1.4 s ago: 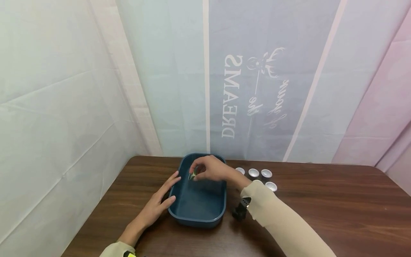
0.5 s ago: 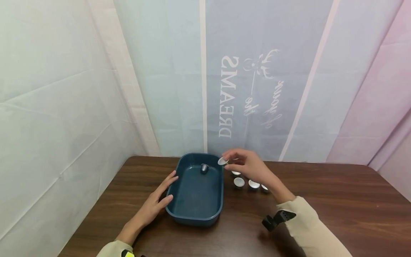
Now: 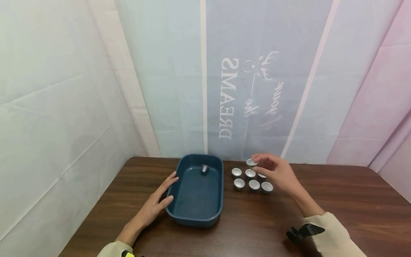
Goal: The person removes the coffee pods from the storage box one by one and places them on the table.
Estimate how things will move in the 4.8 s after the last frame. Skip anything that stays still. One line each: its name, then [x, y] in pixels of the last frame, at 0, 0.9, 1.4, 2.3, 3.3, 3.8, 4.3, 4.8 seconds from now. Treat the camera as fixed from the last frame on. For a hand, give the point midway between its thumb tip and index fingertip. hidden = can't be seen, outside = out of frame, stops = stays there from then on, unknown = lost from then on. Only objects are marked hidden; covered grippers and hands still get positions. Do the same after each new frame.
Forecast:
gold coffee pod with silver lid: [252, 163] [276, 168] [276, 173] [277, 176] stops
right hand: [258, 167] [281, 171] [281, 177] [282, 180] [282, 180] [283, 176] [274, 167] [242, 163]

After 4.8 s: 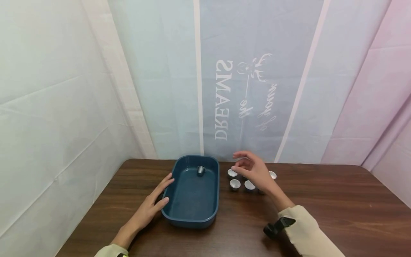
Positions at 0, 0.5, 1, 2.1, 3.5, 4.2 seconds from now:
dark coffee pod with silver lid: [200, 171] [200, 171] [200, 171] hidden [189, 182] [188, 180]
right hand: [237, 163] [217, 161] [203, 162] [198, 169] [190, 184] [190, 184]

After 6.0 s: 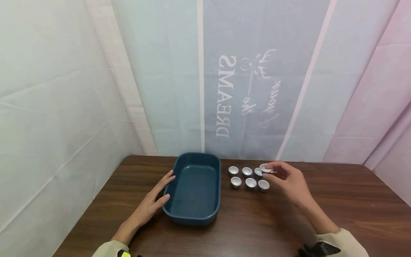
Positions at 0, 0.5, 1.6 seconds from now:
dark coffee pod with silver lid: [266, 169] [279, 180] [276, 186]
right hand: [268, 173] [281, 183] [279, 191]

